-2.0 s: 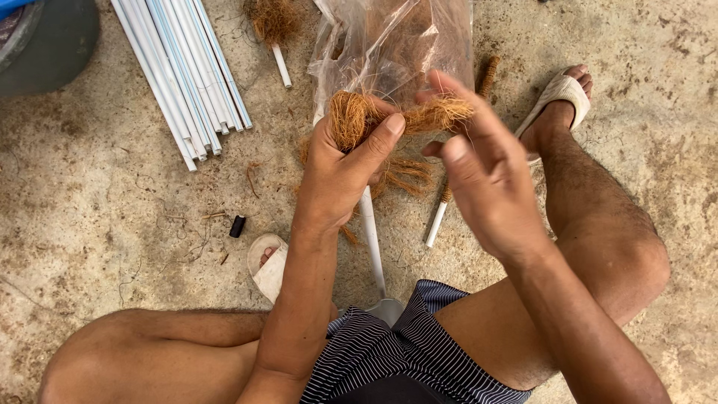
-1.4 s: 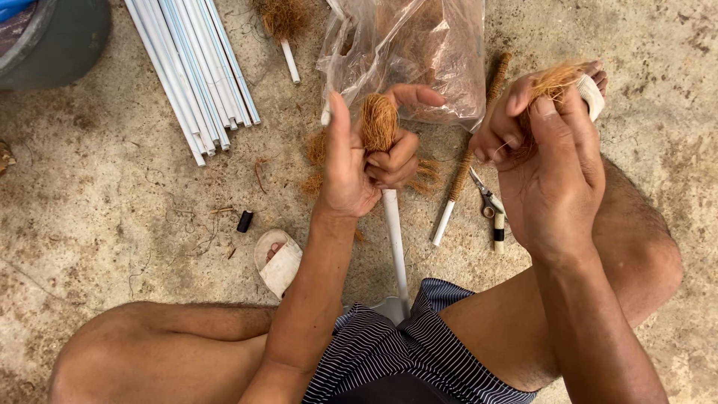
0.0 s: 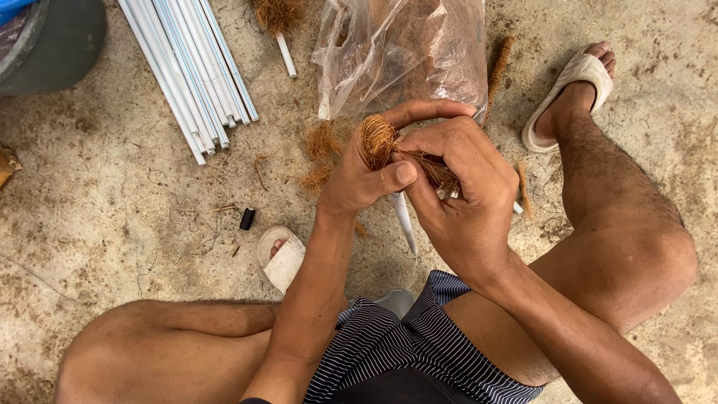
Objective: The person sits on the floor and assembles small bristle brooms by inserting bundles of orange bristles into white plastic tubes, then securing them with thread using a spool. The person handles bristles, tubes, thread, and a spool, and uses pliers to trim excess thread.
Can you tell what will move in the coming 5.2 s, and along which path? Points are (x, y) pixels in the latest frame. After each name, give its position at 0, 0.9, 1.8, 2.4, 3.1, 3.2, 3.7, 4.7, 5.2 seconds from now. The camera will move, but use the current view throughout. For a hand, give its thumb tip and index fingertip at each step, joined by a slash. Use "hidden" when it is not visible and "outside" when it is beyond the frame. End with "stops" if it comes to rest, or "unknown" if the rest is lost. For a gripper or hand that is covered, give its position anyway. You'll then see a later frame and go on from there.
white plastic tube: (401, 211) (408, 204) (437, 195) (423, 194) (386, 180) (381, 179) (405, 187) (403, 189) (412, 196)
orange bristle bundle: (377, 139) (374, 138) (362, 133) (358, 132) (328, 118) (323, 115) (358, 133) (353, 134) (360, 140)
small tuft of orange bristles: (435, 171) (439, 170) (419, 171) (413, 169) hidden hidden hidden hidden hidden
left hand: (412, 173)/(445, 117) (395, 143)/(445, 127) (374, 126)/(438, 112) (373, 119)/(432, 105) (338, 103)/(370, 150) (333, 99)/(363, 151) (342, 100)/(404, 115) (320, 106)/(396, 100) (339, 120)/(407, 102)
right hand: (399, 155)/(405, 145) (397, 152)/(422, 154) (392, 164)/(399, 149) (387, 162)/(398, 146) (384, 172)/(392, 164) (388, 177)/(395, 166) (417, 172)/(434, 136) (417, 152)/(418, 144) (539, 129)/(550, 117)

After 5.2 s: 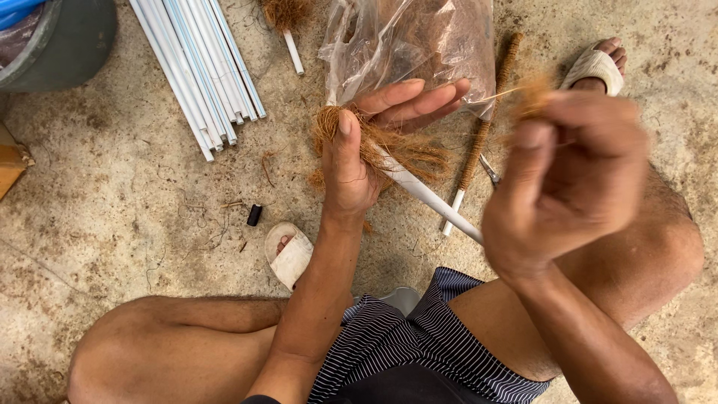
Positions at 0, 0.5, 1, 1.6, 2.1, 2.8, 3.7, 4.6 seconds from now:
white plastic tube: (417, 190) (437, 196) (502, 217) (502, 219) (404, 205) (385, 228) hidden (390, 233)
orange bristle bundle: (365, 135) (358, 133) (347, 137) (344, 130) (375, 146) (436, 166) (490, 207) (480, 179)
left hand: (344, 115)/(412, 96) (361, 138)/(437, 110) (346, 156)/(410, 173) (323, 142)/(370, 158) (345, 169)/(389, 177) (432, 189)/(439, 200) (468, 202)/(482, 225) (466, 180)/(491, 182)
right hand: (545, 121)/(556, 109) (398, 158)/(408, 148) (382, 161)/(387, 148) (397, 166)/(396, 147) (470, 143)/(464, 112) (458, 195)/(440, 156) (509, 222)/(487, 205) (498, 192)/(476, 178)

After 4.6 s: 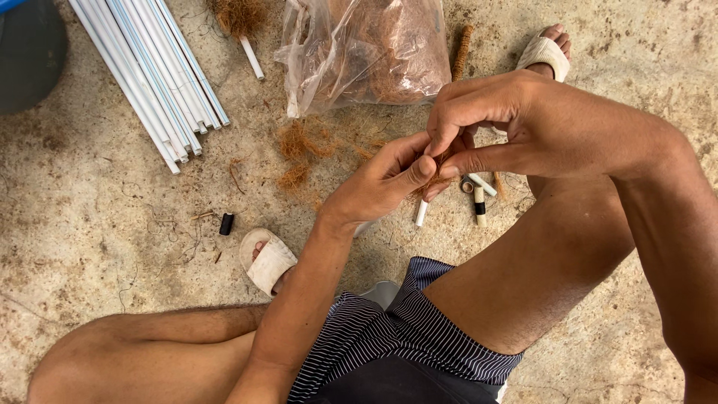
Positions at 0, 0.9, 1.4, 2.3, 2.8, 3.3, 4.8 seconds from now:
white plastic tube: (360, 229) hidden hidden hidden hidden hidden (81, 176)
orange bristle bundle: (440, 168) (434, 145) (410, 123) (411, 120) (415, 125) (418, 126) hidden
left hand: (426, 169)/(454, 170) (426, 158)/(451, 145) (408, 133)/(430, 123) (413, 135)/(432, 122) (406, 140)/(431, 109) (422, 138)/(435, 113) (288, 68)/(270, 62)
right hand: (456, 179)/(435, 167) (451, 159)/(429, 143) (428, 155)/(399, 115) (429, 150)/(401, 116) (426, 137)/(406, 122) (433, 130)/(412, 118) (473, 177)/(488, 183)

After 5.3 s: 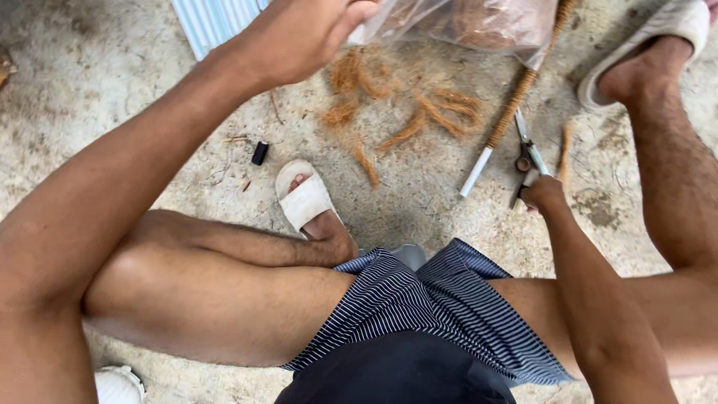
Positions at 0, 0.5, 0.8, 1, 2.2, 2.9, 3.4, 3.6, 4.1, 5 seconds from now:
white plastic tube: (203, 100) (252, 134) (216, 124) (179, 113) hidden (145, 117) (172, 102) (165, 108) (169, 99) (201, 82)
orange bristle bundle: hidden outside (417, 13) (455, 61) (452, 66) (447, 95) (453, 114) (446, 104) (440, 112) (447, 127)
cream spool with black thread: (524, 193) (522, 204) (579, 165) hidden (532, 40) (511, 72) (500, 78) (498, 80) (484, 84) (496, 71)
left hand: (369, 12)/(361, 14) outside (429, 38)/(405, 47) (455, 87)/(418, 83) (462, 93)/(446, 81) (445, 119)/(417, 115) (450, 133)/(433, 131) (448, 132)/(423, 133) (442, 137)/(420, 140) (435, 150)/(397, 149)
right hand: (521, 193)/(529, 200) (513, 186)/(558, 171) (535, 172)/(548, 164) (538, 157)/(530, 157) (509, 79)/(477, 42) (480, 109)/(454, 64) (457, 119)/(447, 77) (462, 121)/(445, 69) (446, 132)/(430, 81) (457, 108)/(443, 72)

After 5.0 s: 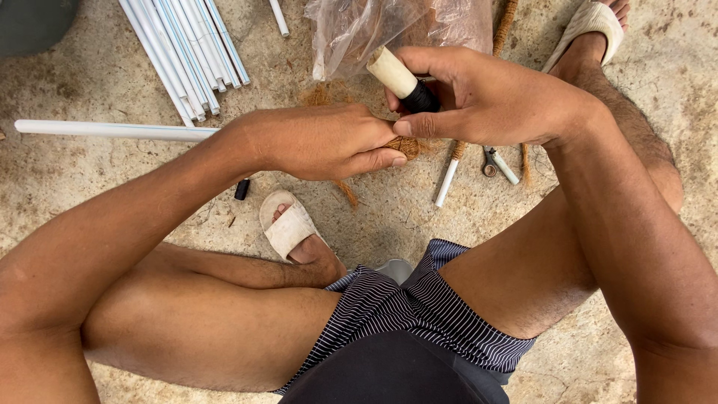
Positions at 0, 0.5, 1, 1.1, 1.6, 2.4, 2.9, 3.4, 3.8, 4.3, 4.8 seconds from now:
white plastic tube: (168, 132) (138, 149) (99, 169) (101, 171) (123, 158) (251, 150) (255, 152) (133, 147) (142, 144) (147, 134) (145, 136)
orange bristle bundle: (403, 146) (378, 24) (391, 85) (394, 86) (390, 105) hidden hidden hidden (394, 156) stops
cream spool with black thread: (416, 97) (423, 79) (455, 103) (457, 115) (457, 113) (443, 102) (420, 117) (408, 138) (410, 139) (422, 116) (415, 104)
left hand: (394, 168)/(361, 171) (382, 57)/(369, 65) (395, 106)/(371, 113) (396, 109)/(378, 115) (395, 126)/(371, 130) (396, 120)/(372, 136) (367, 129)/(383, 119) (384, 173)/(375, 169) (392, 170)/(389, 167) (396, 171)/(375, 177) (395, 169)/(375, 179)
right hand: (400, 130)/(384, 99) (387, 90)/(401, 105) (444, 139)/(424, 123) (439, 148)/(418, 129) (422, 144)/(406, 123) (407, 130)/(415, 104) (396, 144)/(399, 109) (387, 178)/(394, 141) (399, 185)/(391, 138) (394, 153)/(392, 129) (386, 148)/(387, 125)

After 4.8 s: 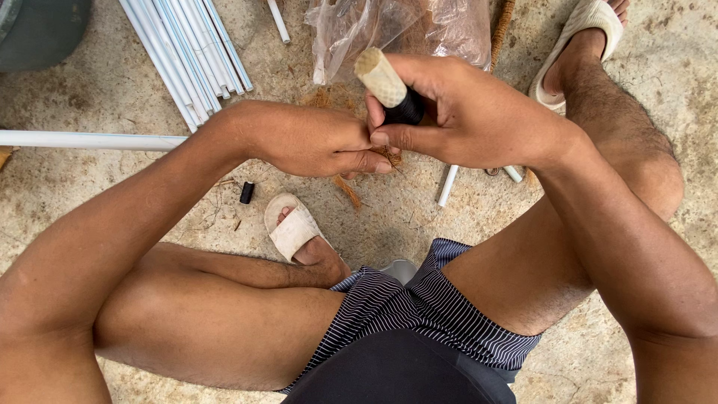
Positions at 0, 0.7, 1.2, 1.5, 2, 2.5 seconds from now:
white plastic tube: (146, 141) (121, 149) (126, 154) (124, 154) (152, 145) (103, 175)
orange bristle bundle: (389, 157) (365, 119) (376, 131) (383, 138) (395, 151) (391, 117)
cream spool with black thread: (403, 103) (402, 114) (394, 106) (393, 107) (403, 102) (406, 73)
left hand: (388, 169)/(370, 180) (370, 143)/(363, 147) (380, 154)/(362, 165) (377, 149)/(355, 161) (389, 170)/(367, 177) (385, 139)/(363, 151)
right hand: (377, 147)/(376, 125) (396, 147)/(380, 151) (373, 140)/(363, 128) (370, 144)/(368, 131) (375, 133)/(380, 122) (378, 85)/(376, 98)

